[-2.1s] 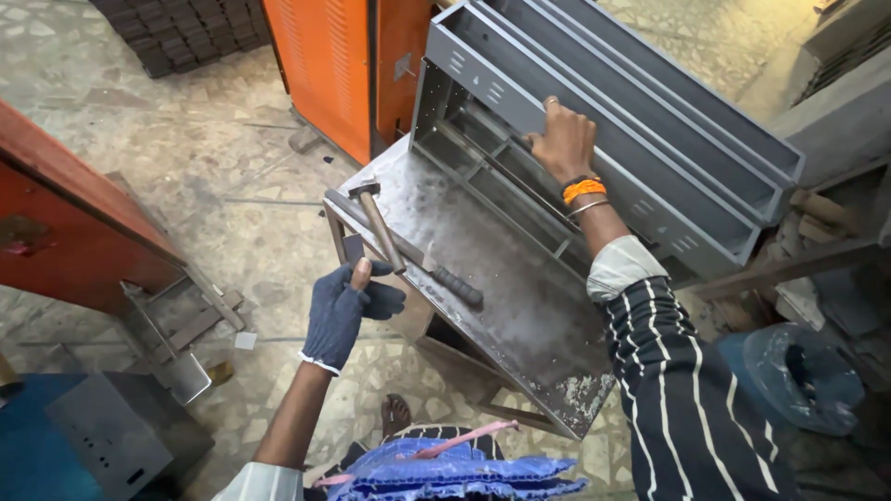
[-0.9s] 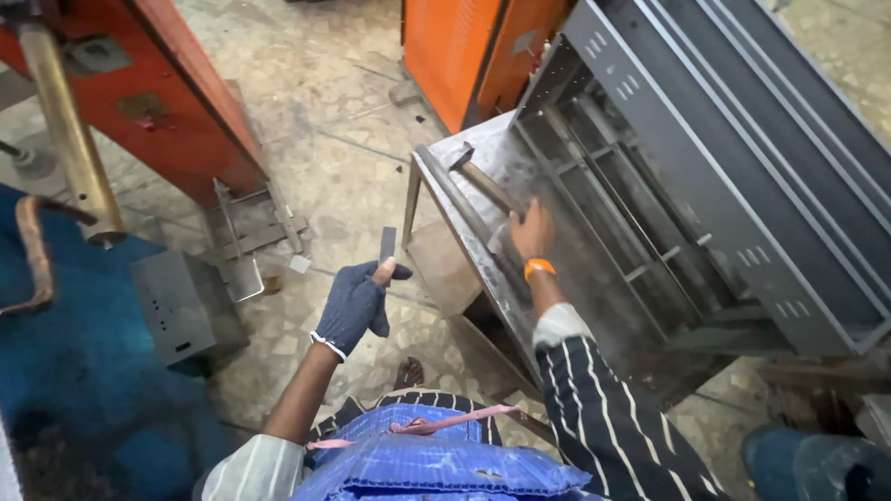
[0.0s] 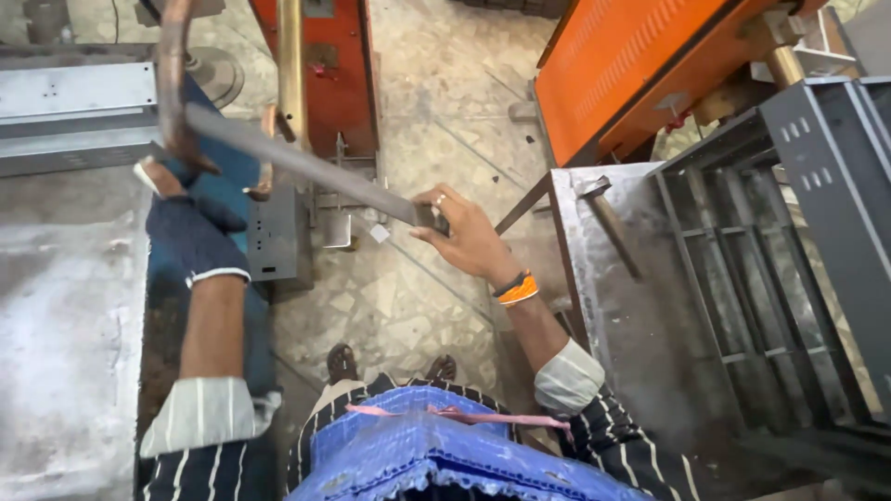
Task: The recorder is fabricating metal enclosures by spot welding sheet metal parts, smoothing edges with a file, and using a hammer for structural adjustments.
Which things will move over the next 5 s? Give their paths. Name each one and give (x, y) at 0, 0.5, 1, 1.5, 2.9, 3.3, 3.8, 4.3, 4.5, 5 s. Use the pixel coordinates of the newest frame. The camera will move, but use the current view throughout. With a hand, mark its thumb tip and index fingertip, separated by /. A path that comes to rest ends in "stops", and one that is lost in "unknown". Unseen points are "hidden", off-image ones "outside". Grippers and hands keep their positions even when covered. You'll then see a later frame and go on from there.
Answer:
long flat file with black handle: (331, 175) (261, 176) (195, 161) (191, 157) (170, 162) (221, 140) (139, 124) (149, 110) (171, 120) (175, 183)
small flat metal strip: (148, 173) (169, 139) (98, 133) (88, 134) (37, 125) (110, 100) outside outside (30, 75) (31, 128)
left hand: (163, 167)/(200, 180) (170, 133)/(192, 150) (110, 120)/(144, 153) (106, 125)/(132, 145) (47, 120)/(86, 143) (112, 108)/(149, 130) (41, 85)/(85, 97) (16, 80)/(83, 104) (20, 78)/(83, 99) (21, 141)/(66, 152)
right hand: (410, 233)/(416, 204) (367, 204)/(388, 178) (308, 190)/(328, 161) (293, 185)/(316, 156) (225, 186)/(252, 161) (317, 171)/(342, 137) (240, 156)/(263, 126) (234, 144)/(260, 116) (258, 145)/(287, 115) (220, 212)/(259, 168)

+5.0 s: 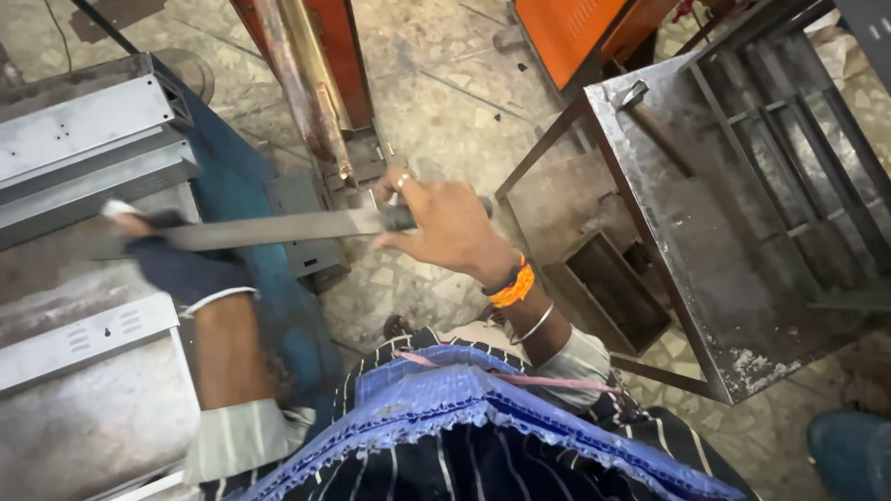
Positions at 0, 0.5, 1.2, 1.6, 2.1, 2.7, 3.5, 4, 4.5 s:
long flat file with black handle: (292, 227) (502, 266) (653, 154) (633, 159) (645, 183) stops
small flat metal strip: (117, 212) (427, 195) (480, 213) (427, 227) hidden hidden (549, 206) (494, 249) (476, 302)
light gray sheet metal enclosure frame: (95, 404) (95, 404) (95, 404) (95, 404) (181, 394) (135, 403) (515, 328) (622, 309) (617, 338)
left hand: (116, 228)/(153, 225) (415, 199)/(441, 219) (487, 217)/(498, 226) (432, 229)/(447, 235) (266, 319)/(261, 331) (252, 327)/(241, 335) (556, 218)/(542, 232) (489, 250)/(497, 272) (480, 314)/(495, 328)
right hand: (370, 244)/(391, 189) (534, 308)/(549, 292) (658, 186)/(676, 190) (642, 196)/(661, 195) (531, 214)/(533, 206) (449, 275)/(445, 267) (541, 221)/(521, 209) (518, 263)/(503, 253) (509, 280)/(483, 271)

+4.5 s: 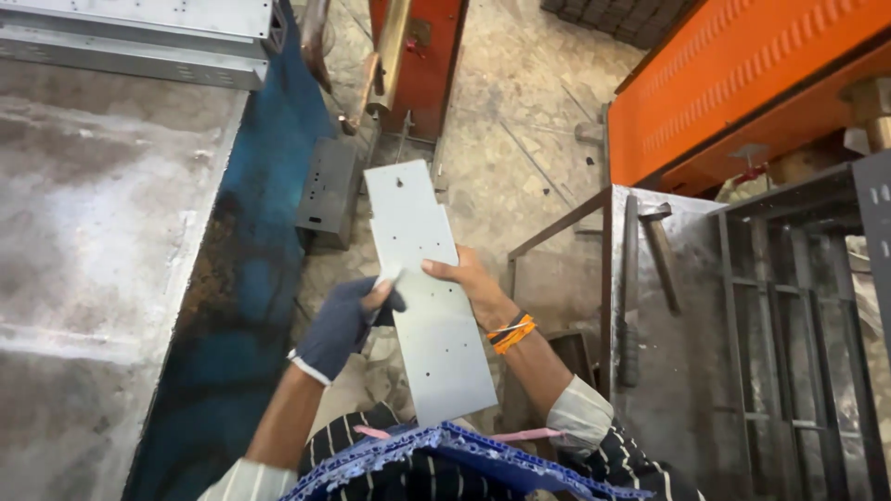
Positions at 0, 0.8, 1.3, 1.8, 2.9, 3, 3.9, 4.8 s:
small flat metal strip: (391, 274) (342, 235) (364, 231) (289, 157) (314, 82) stops
light gray sheet metal enclosure frame: (429, 292) (309, 200) (264, 157) (299, 149) (309, 168) (311, 168) (316, 166) (315, 151)
left hand: (386, 284)/(396, 309) (337, 241)/(344, 272) (352, 234)/(354, 263) (294, 167)/(308, 158) (353, 142)/(346, 97) (355, 143)/(346, 98) (357, 150)/(344, 102) (355, 155)/(342, 102)
right hand: (425, 265)/(414, 252) (388, 164)/(381, 168) (332, 209)/(379, 123) (359, 214)/(386, 120) (416, 178)/(403, 160) (414, 176)/(409, 166) (349, 193)/(365, 122) (349, 176)/(377, 111)

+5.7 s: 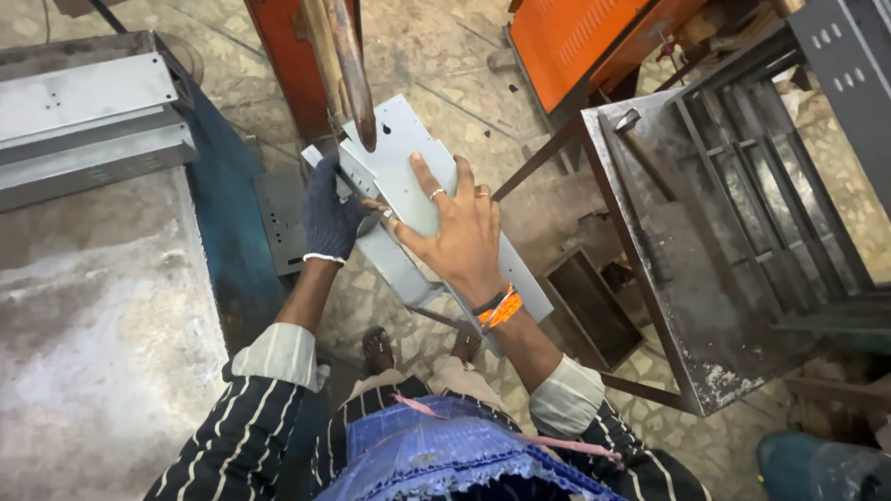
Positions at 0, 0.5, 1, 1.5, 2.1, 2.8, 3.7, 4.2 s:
small flat metal strip: (312, 156) (314, 159) (305, 186) (325, 174) (321, 175) (328, 183) (338, 171) (335, 162)
light gray sheet metal enclosure frame: (432, 230) (432, 241) (423, 244) (423, 242) (431, 244) (426, 247) (418, 253) (417, 248)
left hand: (379, 201)/(347, 161) (379, 210)/(349, 158) (318, 207)/(282, 159) (324, 186)/(323, 169) (321, 180)/(311, 177) (323, 192)/(324, 167) (348, 166)/(341, 139) (341, 162)/(349, 136)
right hand: (399, 229)/(417, 154) (403, 234)/(413, 163) (409, 252)/(413, 170) (405, 255)/(413, 171) (411, 259)/(411, 176) (414, 264)/(410, 179) (417, 264)/(409, 182) (413, 258)/(407, 174)

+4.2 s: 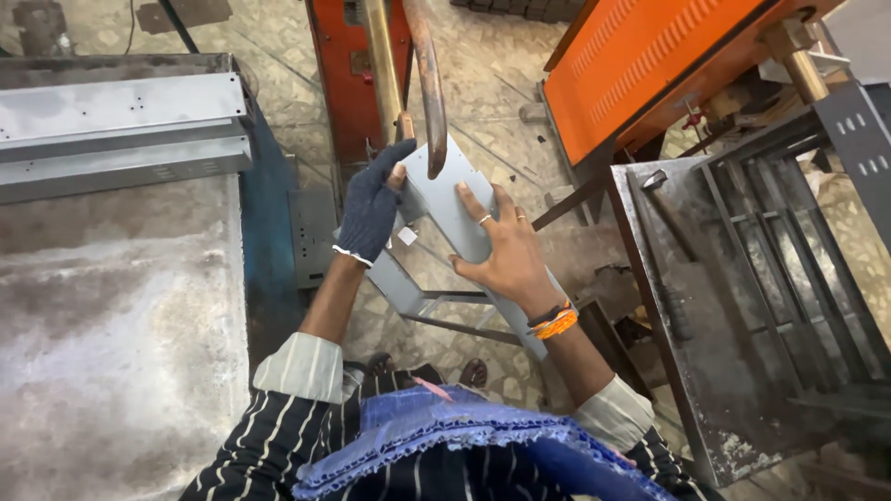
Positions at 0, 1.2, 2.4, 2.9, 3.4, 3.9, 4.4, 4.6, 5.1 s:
light gray sheet metal enclosure frame: (459, 253) (458, 258) (489, 262) (495, 260) (499, 261) (496, 259) stops
left hand: (403, 167)/(412, 145) (401, 174)/(403, 160) (438, 197)/(406, 161) (431, 200)/(406, 165) (433, 210)/(412, 167) (443, 199)/(415, 165) (429, 205)/(411, 168) stops
right hand: (454, 263)/(460, 184) (460, 270)/(460, 190) (469, 265)/(475, 192) (470, 264)/(476, 194) (469, 270)/(479, 198) (466, 270)/(479, 196) (458, 261)/(470, 184) (459, 260)/(466, 187) (461, 259)/(465, 189)

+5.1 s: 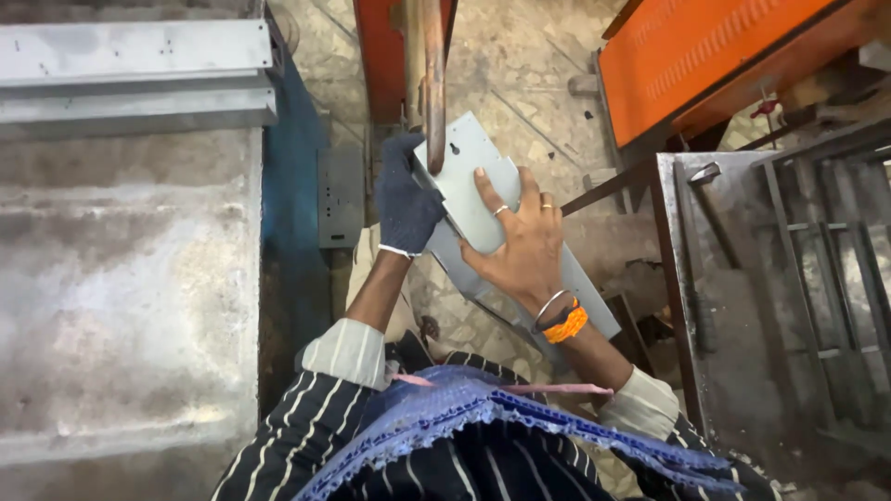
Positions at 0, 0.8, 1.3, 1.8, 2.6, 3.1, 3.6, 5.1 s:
light gray sheet metal enclosure frame: (501, 245) (504, 242) (489, 227) (489, 231) (545, 205) (541, 203) (509, 244) (527, 317)
left hand: (442, 181)/(419, 142) (451, 177)/(421, 141) (442, 156)/(406, 118) (439, 165)/(404, 125) (470, 192)/(418, 148) (469, 198)/(417, 153) (460, 211)/(427, 149) (415, 256)/(415, 244)
right hand: (465, 245)/(476, 169) (462, 244)/(476, 167) (446, 224)/(479, 133) (446, 228)/(470, 135) (501, 220)/(483, 148) (503, 222)/(481, 156) (476, 250)/(483, 179) (483, 311)/(549, 229)

